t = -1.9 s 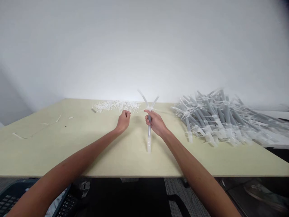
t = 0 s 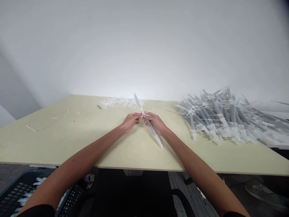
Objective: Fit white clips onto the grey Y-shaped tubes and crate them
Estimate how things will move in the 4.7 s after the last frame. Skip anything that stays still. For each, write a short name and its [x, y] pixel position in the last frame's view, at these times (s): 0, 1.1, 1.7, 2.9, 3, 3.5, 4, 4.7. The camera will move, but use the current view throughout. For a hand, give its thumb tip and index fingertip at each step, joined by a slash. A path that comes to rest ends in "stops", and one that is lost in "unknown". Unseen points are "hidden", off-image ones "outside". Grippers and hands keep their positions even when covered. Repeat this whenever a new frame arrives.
left hand: [142, 115]/[143, 116] [144, 115]/[144, 117] [144, 115]/[143, 118] [144, 116]/[141, 119] [144, 116]/[141, 119] [144, 117]/[143, 119] [145, 116]/[144, 121] [144, 115]/[145, 123]

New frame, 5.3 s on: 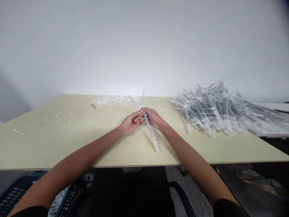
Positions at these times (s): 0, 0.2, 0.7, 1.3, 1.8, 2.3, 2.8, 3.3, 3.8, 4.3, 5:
grey Y-shaped tube: [146, 118] [146, 118] [145, 119] [142, 116] [141, 117] [140, 118] [139, 118] [139, 118] [139, 118] [142, 116] [141, 120]
white zip-tie clip: [141, 114] [141, 115] [141, 115] [140, 110] [140, 110] [139, 110] [138, 110] [137, 110] [138, 110] [139, 108] [137, 112]
left hand: [139, 111]/[142, 117] [140, 112]/[144, 117] [141, 113]/[142, 120] [142, 112]/[144, 116] [139, 109]/[142, 114] [141, 111]/[144, 115] [141, 111]/[143, 115] [141, 112]/[144, 115] [140, 111]/[144, 115] [133, 106]/[135, 108] [138, 112]/[137, 115]
right hand: [142, 108]/[141, 111] [141, 109]/[142, 112] [140, 110]/[144, 113] [144, 106]/[139, 108] [142, 108]/[140, 110] [142, 107]/[139, 111] [142, 108]/[140, 111] [142, 108]/[142, 112] [142, 108]/[141, 112] [145, 105]/[143, 109] [138, 114]/[137, 115]

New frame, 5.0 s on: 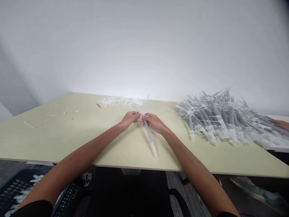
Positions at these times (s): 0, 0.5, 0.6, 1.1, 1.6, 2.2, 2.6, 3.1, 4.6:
grey Y-shaped tube: [145, 122] [147, 119] [147, 119] [146, 118] [145, 117] [154, 113] stops
white zip-tie clip: hidden hidden hidden hidden hidden hidden hidden [130, 112] [146, 116]
left hand: [142, 114]/[141, 117] [142, 113]/[140, 117] [142, 114]/[140, 117] [142, 114]/[138, 118] [141, 114]/[140, 119] [127, 114]/[129, 109] [130, 112]/[130, 113] [129, 115]/[131, 114] [145, 117]/[145, 117]
right hand: [143, 116]/[141, 117] [144, 114]/[142, 118] [144, 115]/[141, 118] [144, 116]/[141, 119] [143, 116]/[142, 121] [154, 106]/[150, 108] [153, 107]/[149, 109] [153, 109]/[151, 107] [150, 110]/[150, 109]

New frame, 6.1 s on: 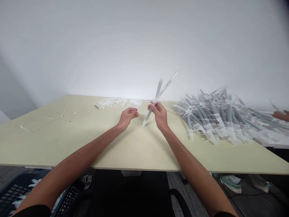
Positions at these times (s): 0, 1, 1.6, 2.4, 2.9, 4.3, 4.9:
grey Y-shaped tube: [156, 101] [154, 101] [151, 102] [147, 101] [149, 100] [146, 101] [146, 101]
white zip-tie clip: [139, 113] [146, 120] [142, 118] stops
left hand: [137, 111]/[137, 111] [148, 126]/[145, 119] [142, 118]/[139, 119] stops
right hand: [152, 106]/[150, 103] [145, 114]/[146, 119] [142, 114]/[141, 117] [140, 117]/[139, 115] [140, 118]/[140, 116] [142, 115]/[140, 115] [139, 119]/[139, 116]

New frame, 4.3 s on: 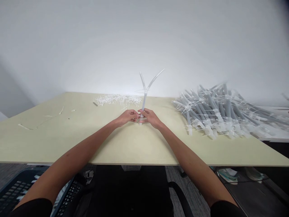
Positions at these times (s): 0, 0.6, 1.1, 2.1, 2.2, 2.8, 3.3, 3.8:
right hand: [141, 111]/[139, 111] [138, 115]/[138, 112] [139, 116]/[139, 114] [141, 115]/[138, 112] stops

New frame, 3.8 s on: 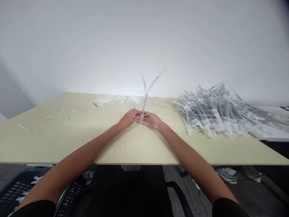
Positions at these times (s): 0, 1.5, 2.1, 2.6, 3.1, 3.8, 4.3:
grey Y-shaped tube: [146, 96] [155, 101] [155, 100] [154, 97] [153, 99] [155, 100] [156, 101]
white zip-tie clip: [141, 116] [141, 114] [140, 113] [140, 114] [139, 115] [144, 111] [143, 113]
left hand: [140, 116]/[141, 116] [142, 116]/[140, 117] [140, 113]/[139, 117] [138, 112]/[137, 114] [138, 113]/[137, 116] [142, 116]/[144, 110] [140, 115]/[141, 114]
right hand: [144, 115]/[140, 112] [143, 110]/[144, 111] [143, 110]/[143, 110] [143, 110]/[144, 110] [141, 116]/[143, 110] [146, 110]/[145, 105] [147, 108]/[144, 108]

